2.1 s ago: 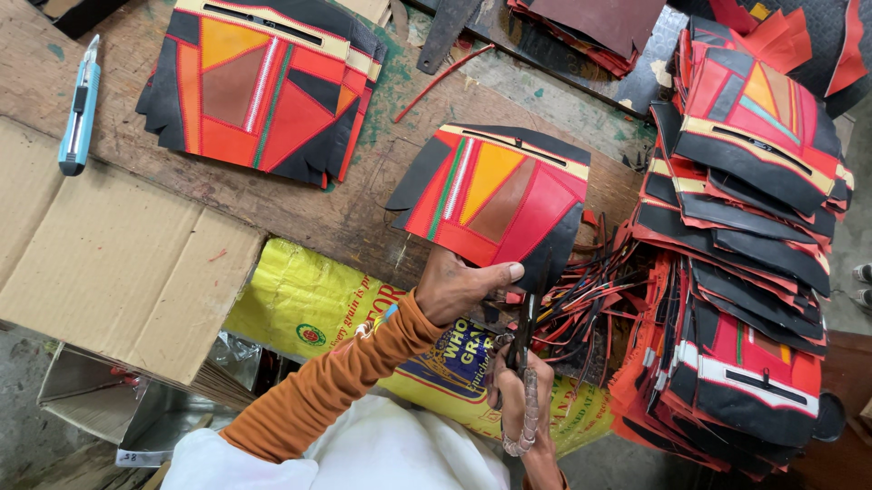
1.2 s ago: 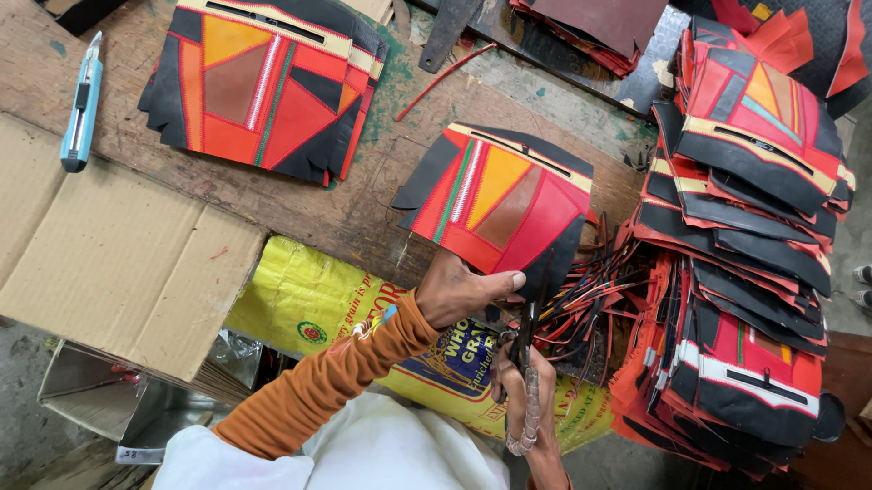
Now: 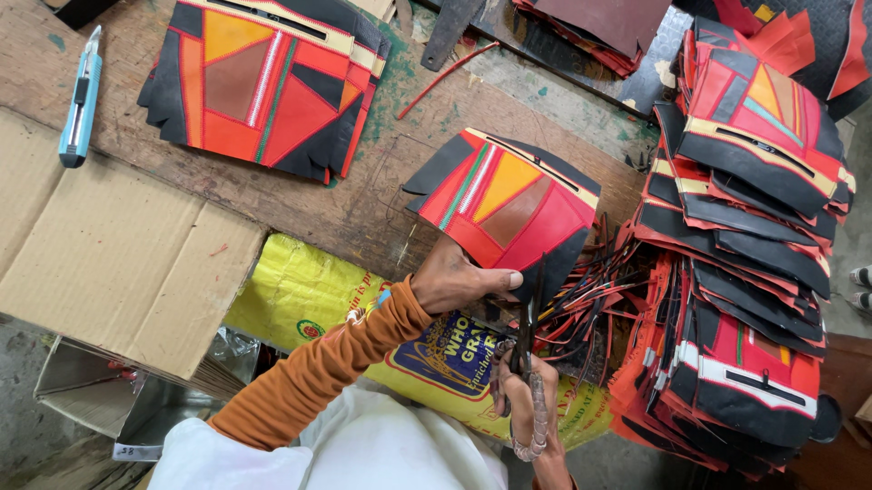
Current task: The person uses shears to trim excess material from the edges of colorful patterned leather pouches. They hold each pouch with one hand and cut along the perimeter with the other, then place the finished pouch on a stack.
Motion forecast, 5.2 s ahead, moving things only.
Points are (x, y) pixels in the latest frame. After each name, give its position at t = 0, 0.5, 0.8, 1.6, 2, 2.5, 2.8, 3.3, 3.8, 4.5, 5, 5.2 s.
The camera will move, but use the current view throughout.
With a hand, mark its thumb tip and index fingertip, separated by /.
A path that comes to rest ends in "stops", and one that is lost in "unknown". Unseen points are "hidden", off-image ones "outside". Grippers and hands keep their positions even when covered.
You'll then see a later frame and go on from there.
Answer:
black metal shears with wrapped handles: (526, 350) (524, 349) (519, 361) (518, 363) (508, 366) (481, 375) (465, 372) (440, 356) (442, 353) stops
patchwork leather pouch with white and green stripes: (504, 214) (507, 214) (499, 199) (498, 197) (499, 197) (456, 165) (465, 183) (474, 206) stops
left hand: (517, 278)/(521, 228) (516, 279)/(522, 227) (512, 267)/(509, 212) (513, 265)/(511, 212) (509, 267)/(512, 207) (413, 219)/(420, 208) (422, 252)/(434, 225) (423, 278)/(436, 259) (424, 279)/(437, 260) (430, 283)/(437, 263) (433, 285)/(442, 263) (433, 288)/(443, 267)
right hand: (507, 370)/(501, 378) (506, 372)/(500, 380) (500, 384)/(494, 391) (501, 379)/(494, 397) (487, 373)/(477, 399) (458, 386)/(458, 410) (444, 387)/(448, 413) (422, 367)/(422, 379) (429, 369)/(426, 379) (438, 378)/(434, 388) stops

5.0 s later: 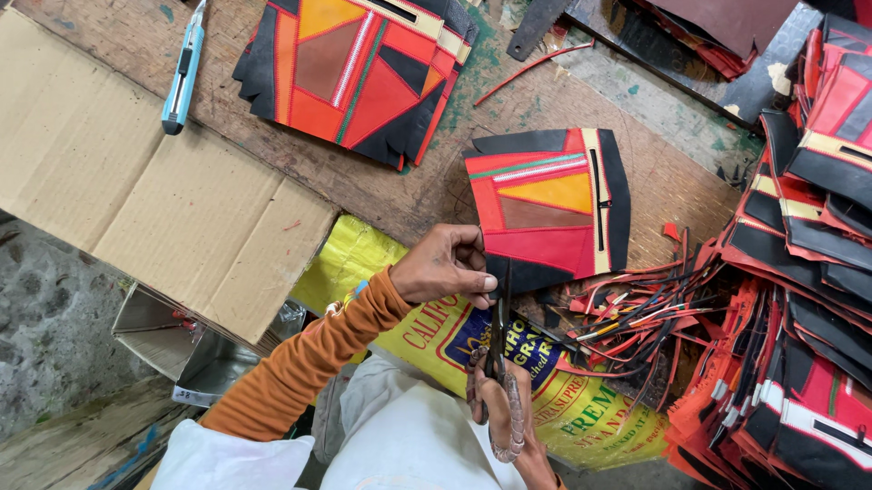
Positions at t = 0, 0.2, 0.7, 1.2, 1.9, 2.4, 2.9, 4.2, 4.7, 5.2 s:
black metal shears with wrapped handles: (496, 354) (496, 353) (499, 356) (500, 362) (506, 363) (507, 372) (511, 372) (515, 384) (518, 381) (525, 362)
patchwork leather pouch with white and green stripes: (548, 207) (548, 208) (548, 210) (547, 216) (548, 221) (548, 228) (549, 228) (558, 213) (563, 209) (571, 192)
left hand: (491, 282)/(502, 260) (491, 285)/(503, 264) (495, 291)/(501, 284) (498, 301)/(499, 296) (508, 311)/(503, 308) (509, 317)/(506, 312) (513, 319)/(508, 319) (521, 298)/(512, 294) (529, 291)/(515, 293) (544, 266)/(535, 269)
right hand: (482, 375)/(477, 384) (482, 374)/(478, 384) (486, 378)/(482, 383) (484, 384)/(477, 389) (491, 386)/(486, 393) (492, 394)/(484, 402) (496, 391)/(487, 399) (497, 394)/(494, 421) (503, 381)/(490, 412) (505, 364)/(490, 391)

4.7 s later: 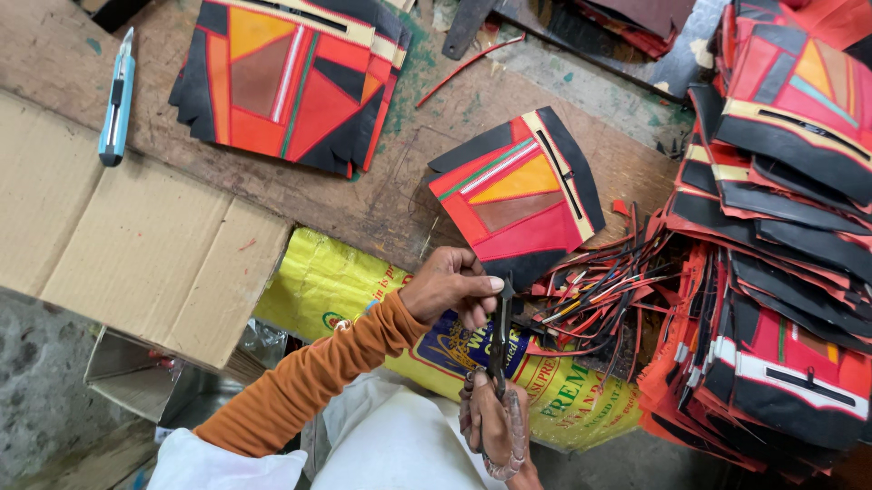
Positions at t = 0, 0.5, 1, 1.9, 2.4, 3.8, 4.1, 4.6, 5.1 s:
black metal shears with wrapped handles: (497, 372) (502, 353) (533, 325) (530, 297) (521, 326) (507, 306) (538, 304) (561, 268) (591, 254)
patchwork leather pouch with white and green stripes: (516, 199) (524, 181) (503, 140) (272, 60) (292, 72) stops
patchwork leather pouch with diagonal green stripe: (800, 106) (800, 106) (800, 106) (800, 106) (800, 106) (448, 134) (413, 153) (463, 184) (486, 178)
left hand: (496, 282)/(484, 286) (507, 256)/(500, 260) (464, 201)/(466, 161) (296, 120)/(291, 120) (323, 207)/(315, 205) (363, 116)/(368, 111) (364, 168)/(354, 148) (454, 229)/(439, 200) (483, 228)/(493, 207)
right hand: (482, 374)/(473, 407) (483, 357)/(471, 386) (510, 334)/(515, 332) (504, 303)/(507, 324) (507, 335)/(504, 373) (499, 315)/(495, 336) (517, 305)/(499, 320) (533, 276)/(520, 281) (550, 268)/(543, 264)

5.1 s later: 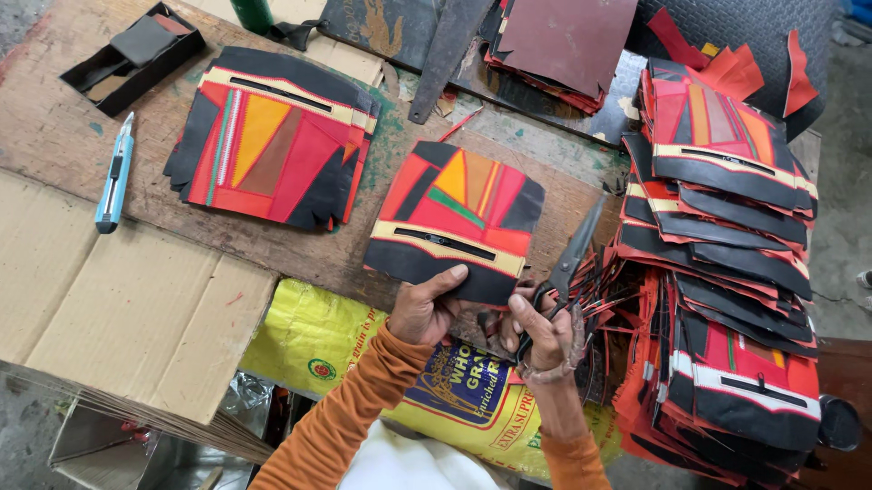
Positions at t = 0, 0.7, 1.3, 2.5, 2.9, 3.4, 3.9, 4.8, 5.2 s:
black metal shears with wrapped handles: (559, 286) (505, 355) (509, 354) (510, 366) (511, 368) (520, 370) (520, 370) (515, 379) (513, 385)
patchwork leather pouch with diagonal green stripe: (456, 223) (447, 212) (446, 219) (444, 219) (440, 213) (448, 242) (449, 244) (446, 251) (453, 265)
left hand: (456, 269)/(464, 249) (472, 276)/(480, 254) (471, 279)/(474, 253) (473, 283)/(479, 261) (470, 290)/(482, 289) (474, 323)/(483, 300) (477, 324)/(489, 312) (473, 339)/(478, 319) outside
right hand: (522, 302)/(516, 298) (486, 373)/(478, 370) (491, 374)/(483, 381) (497, 383)/(487, 395) (494, 384)/(484, 396) (498, 378)/(492, 379) (497, 379)/(490, 386) (499, 390)/(493, 404) (499, 396)/(495, 407)

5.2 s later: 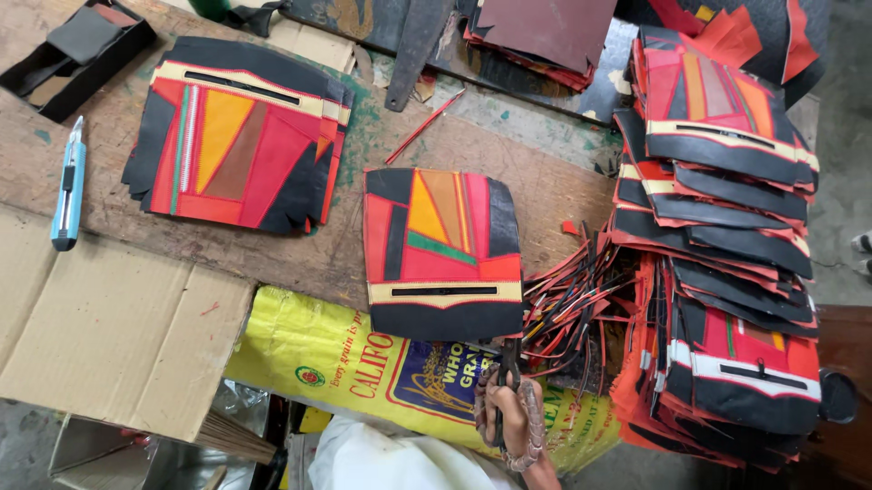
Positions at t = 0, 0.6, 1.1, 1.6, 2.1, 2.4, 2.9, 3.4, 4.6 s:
black metal shears with wrapped handles: (510, 374) (516, 370) (510, 382) (518, 396) (517, 400) (516, 396) (504, 407) (520, 384) (516, 402)
patchwork leather pouch with diagonal green stripe: (443, 255) (448, 255) (422, 245) (429, 271) (433, 276) (431, 281) (439, 292) (410, 269) (420, 295)
left hand: outside (377, 244)/(375, 224) (381, 281)/(391, 242) (385, 301)/(397, 265) (384, 305)/(397, 258) (386, 301)/(392, 255) (390, 301)/(404, 272) (368, 283)/(373, 255) (374, 304)/(382, 275)
right hand: (496, 386)/(492, 398) (500, 382)/(496, 393) (493, 393)/(486, 401) (495, 396)/(493, 404) (497, 397)/(487, 411) (497, 398)/(488, 406) (470, 393)/(466, 408) (499, 400)/(489, 400) (481, 393)/(472, 403)

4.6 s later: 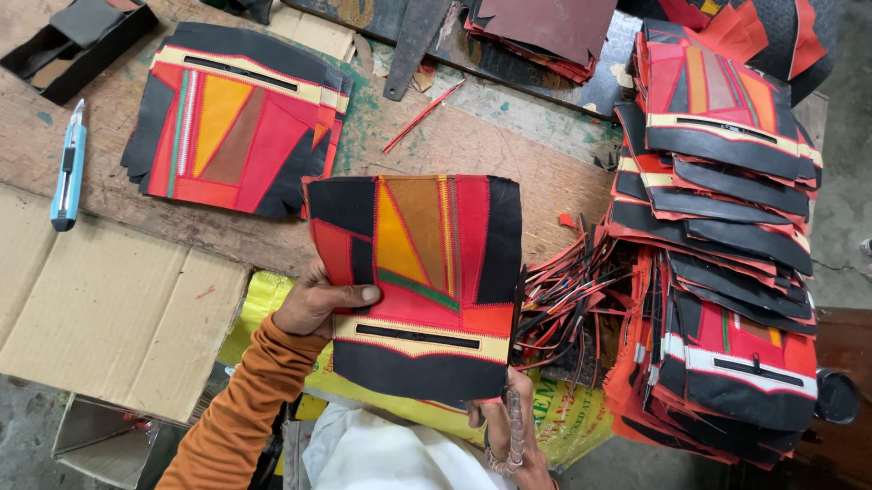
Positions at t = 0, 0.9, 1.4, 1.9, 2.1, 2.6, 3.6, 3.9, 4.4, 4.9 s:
black metal shears with wrapped handles: (511, 395) (521, 396) (523, 395) (532, 388) (536, 366) (570, 276) (529, 257) (533, 245) (475, 321) (471, 320)
patchwork leather pouch with diagonal green stripe: (417, 286) (431, 319) (431, 323) (441, 338) (439, 338) (456, 234) (396, 196) (415, 192) (398, 170) (394, 174)
left hand: (371, 294)/(380, 265) (383, 320)/(399, 283) (385, 323)/(403, 287) (388, 333)/(407, 294) (389, 331)/(408, 291) (420, 163)/(430, 94) (413, 247)/(412, 208) (437, 256)/(469, 273) (439, 223)/(446, 216) (435, 231)/(439, 217)
right hand: (476, 385)/(468, 395) (490, 368)/(483, 368) (492, 379)/(482, 374) (499, 367)/(484, 362) (506, 360)/(492, 353) (536, 283)/(535, 296) (498, 273)/(490, 289) (503, 260)/(498, 271) (458, 355)/(446, 343) (452, 341)/(448, 342)

